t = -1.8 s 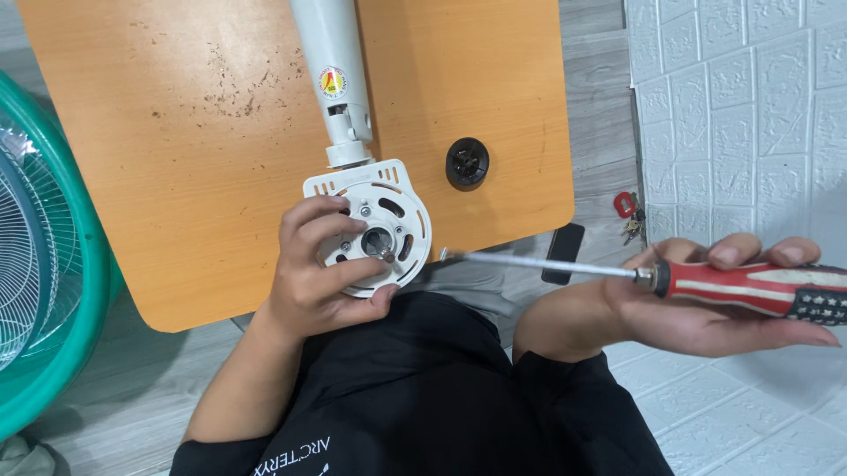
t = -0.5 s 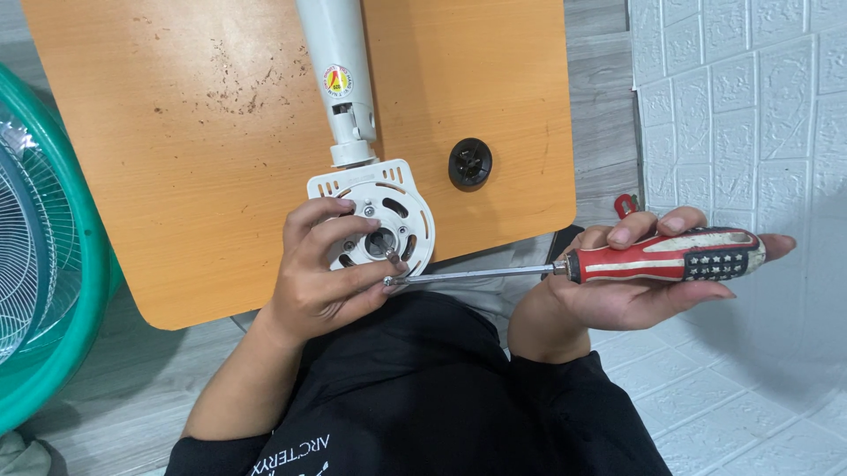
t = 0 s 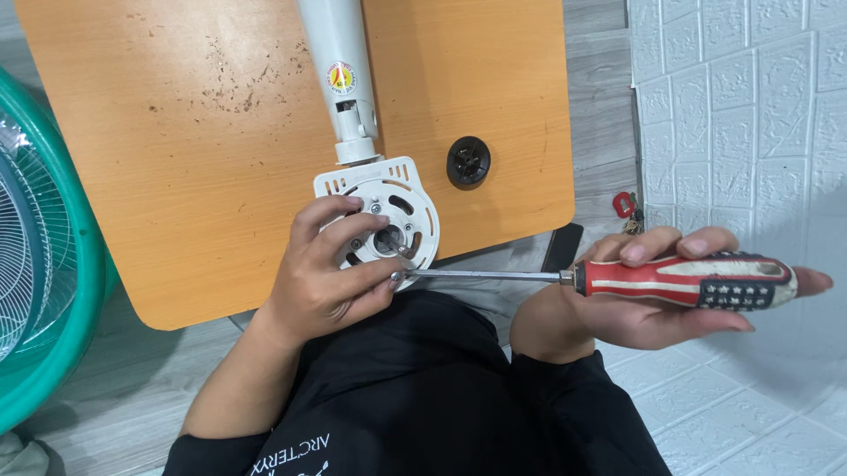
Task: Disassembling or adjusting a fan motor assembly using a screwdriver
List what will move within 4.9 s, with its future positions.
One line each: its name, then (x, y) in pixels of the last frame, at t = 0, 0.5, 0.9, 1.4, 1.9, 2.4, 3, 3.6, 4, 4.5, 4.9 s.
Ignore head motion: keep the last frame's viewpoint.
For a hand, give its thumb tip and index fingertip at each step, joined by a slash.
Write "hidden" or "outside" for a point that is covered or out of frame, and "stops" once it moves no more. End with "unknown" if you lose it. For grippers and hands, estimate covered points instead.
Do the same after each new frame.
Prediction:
screwdriver with American flag handle: (598, 279) (592, 291) (571, 363) (544, 374) (546, 361) (584, 300) (598, 268) (585, 336) (571, 342) (591, 339) (603, 331)
small metal screw: (396, 276) (395, 277) (401, 272) (401, 274) (401, 274) (399, 273) (409, 271) stops
left hand: (398, 279)/(401, 262) (399, 280)/(398, 263) (403, 277)/(404, 259) (401, 276)/(407, 257) (398, 277)/(403, 259) (397, 276)/(402, 260) (404, 275)/(410, 259) (413, 272)/(417, 254) (408, 271)/(412, 254) (410, 272)/(411, 257) (416, 273)/(405, 259)
right hand: (742, 331)/(805, 281) (743, 356)/(800, 290) (686, 469)/(771, 436) (616, 449)/(660, 425) (628, 473)/(713, 408) (736, 392)/(791, 292) (748, 340)/(784, 248) (733, 468)/(775, 366) outside/(767, 395) (734, 460)/(817, 391) (747, 447)/(832, 378)

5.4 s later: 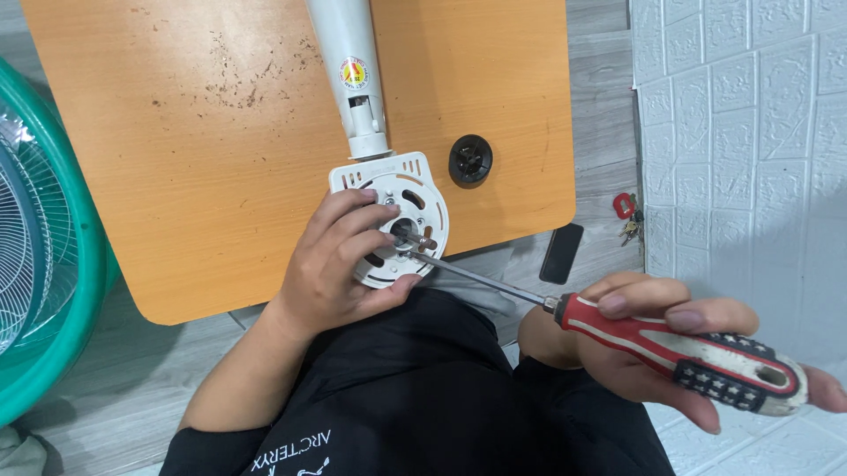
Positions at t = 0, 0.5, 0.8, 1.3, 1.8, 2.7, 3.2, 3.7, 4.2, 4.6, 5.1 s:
screwdriver with American flag handle: (580, 315) (562, 327) (538, 355) (535, 369) (550, 336) (573, 330) (585, 326) (583, 320) (570, 305) (574, 297) (562, 308)
left hand: (417, 271)/(388, 238) (420, 270)/(393, 236) (419, 272)/(386, 232) (421, 276)/(389, 238) (418, 277)/(379, 240) (426, 286)/(405, 266) (423, 288)/(398, 265) stops
right hand: (721, 431)/(817, 390) (700, 467)/(787, 419) (633, 441)/(619, 418) (602, 449)/(622, 435) (648, 427)/(660, 365) (711, 459)/(738, 376) (734, 450)/(811, 390) (736, 445)/(768, 352) (729, 423)/(695, 300) (740, 415)/(702, 285) (721, 426)/(732, 319)

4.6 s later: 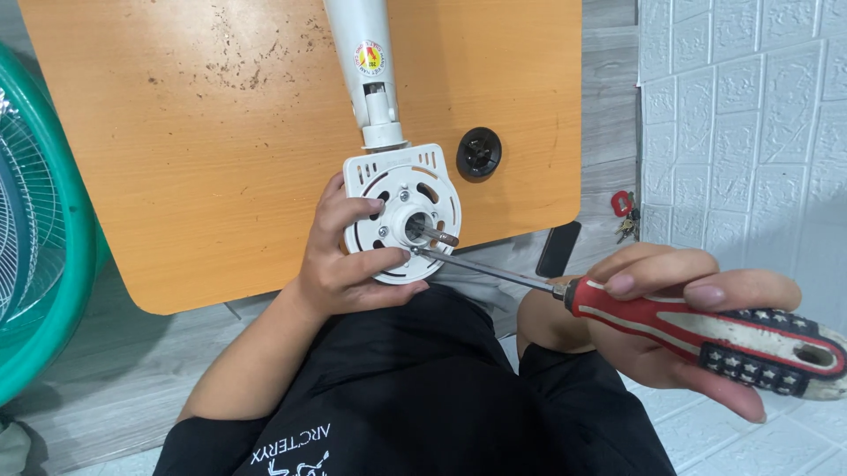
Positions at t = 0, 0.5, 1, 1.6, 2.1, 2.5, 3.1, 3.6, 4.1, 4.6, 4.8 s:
screwdriver with American flag handle: (590, 299) (578, 310) (565, 320) (574, 307) (577, 309) (578, 300) (583, 296) (586, 288) (584, 300) (585, 284) (585, 291)
right hand: (756, 424)/(725, 292) (737, 434)/(759, 329) (616, 399)/(678, 316) (700, 446)/(834, 362) (751, 437)/(786, 339) (741, 393)/(814, 343) (763, 432)/outside (756, 368)/(796, 275) (746, 417)/(817, 344) (759, 384)/outside (741, 402)/outside

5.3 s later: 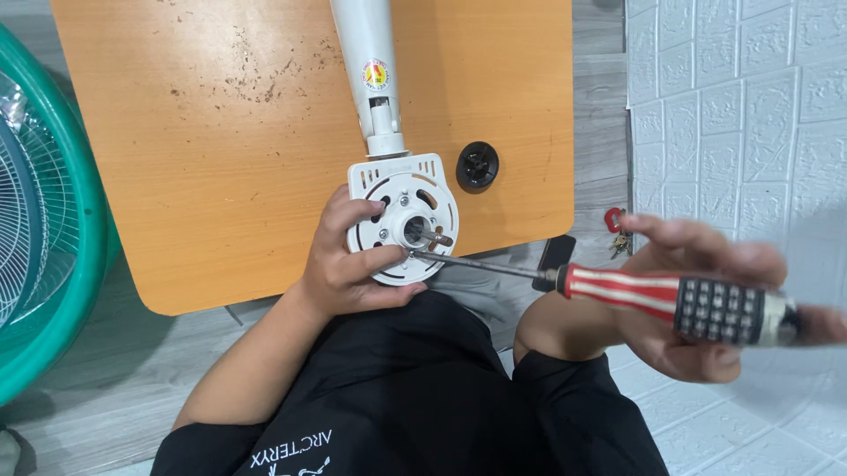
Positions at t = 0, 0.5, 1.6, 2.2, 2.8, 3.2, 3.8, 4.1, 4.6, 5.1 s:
screwdriver with American flag handle: (582, 283) (585, 297) (581, 289) (588, 285) (591, 288) (591, 288) (570, 302) (577, 303) (573, 292) (570, 292)
right hand: (738, 355)/(837, 332) (742, 403)/(830, 353) (733, 376)/(795, 324) (760, 370)/(845, 331) (766, 372)/(842, 339) (765, 368)/(841, 344) (695, 429)/(738, 308) (720, 424)/(814, 355) (740, 418)/(813, 348) (741, 390)/(775, 321)

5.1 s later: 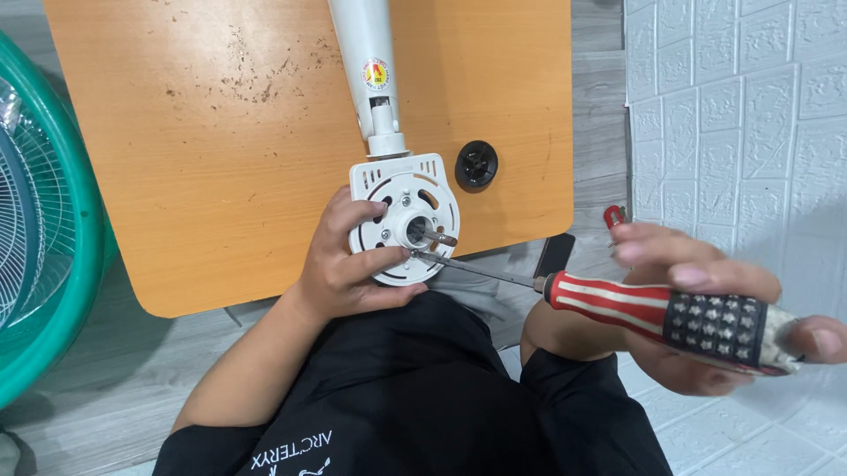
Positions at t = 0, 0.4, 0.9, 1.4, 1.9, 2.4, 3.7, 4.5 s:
screwdriver with American flag handle: (569, 292) (571, 295) (574, 301) (572, 288) (571, 288) (566, 291) (599, 185) (614, 200)
left hand: (423, 284)/(403, 252) (423, 284)/(403, 252) (423, 285)/(403, 252) (421, 283)/(402, 251) (423, 283)/(401, 252) (425, 284)/(408, 251) (423, 284)/(402, 253) (426, 262)/(414, 217)
right hand: (739, 389)/(773, 321) (732, 396)/(738, 276) (730, 427)/(825, 369) (761, 411)/(845, 365) (739, 382)/(829, 354) (689, 408)/(741, 280) (650, 182)/(757, 195) (675, 205)/(787, 241)

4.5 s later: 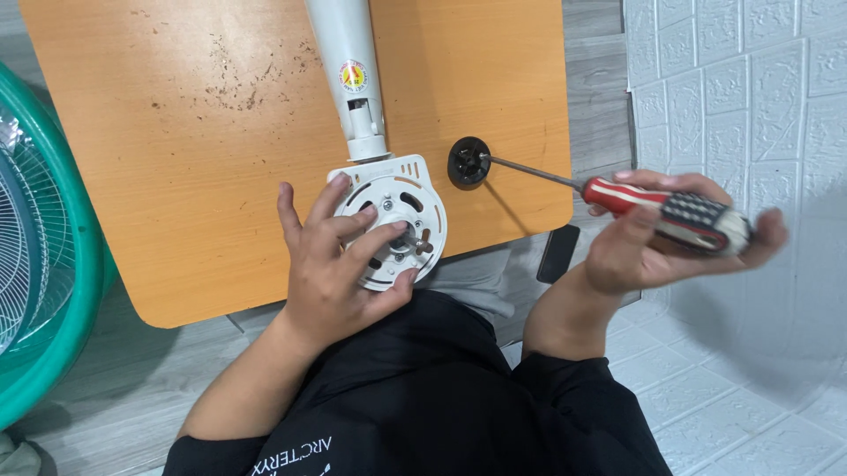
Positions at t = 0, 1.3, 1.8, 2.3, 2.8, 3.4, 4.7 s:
screwdriver with American flag handle: (601, 193) (606, 261) (594, 243) (576, 225) (532, 221) (521, 223) (518, 245)
white fan motor assembly with stand: (388, 212) (371, 214) (371, 214) (372, 207) (344, 204) (331, 210) (327, 210)
small metal screw: (483, 159) (400, 287) (407, 273) (401, 266) hidden hidden (206, 348)
left hand: (414, 265)/(397, 221) (421, 289)/(410, 248) (406, 273)/(402, 261) (401, 263)/(398, 259) (339, 263)/(350, 251) (305, 276)/(314, 263) (201, 357)/(198, 339)
right hand: (664, 195)/(778, 227) (715, 280)/(780, 233) (698, 250)/(767, 212) (655, 214)/(698, 165) (611, 195)/(624, 155) (598, 195)/(610, 155) (593, 231)/(625, 192)

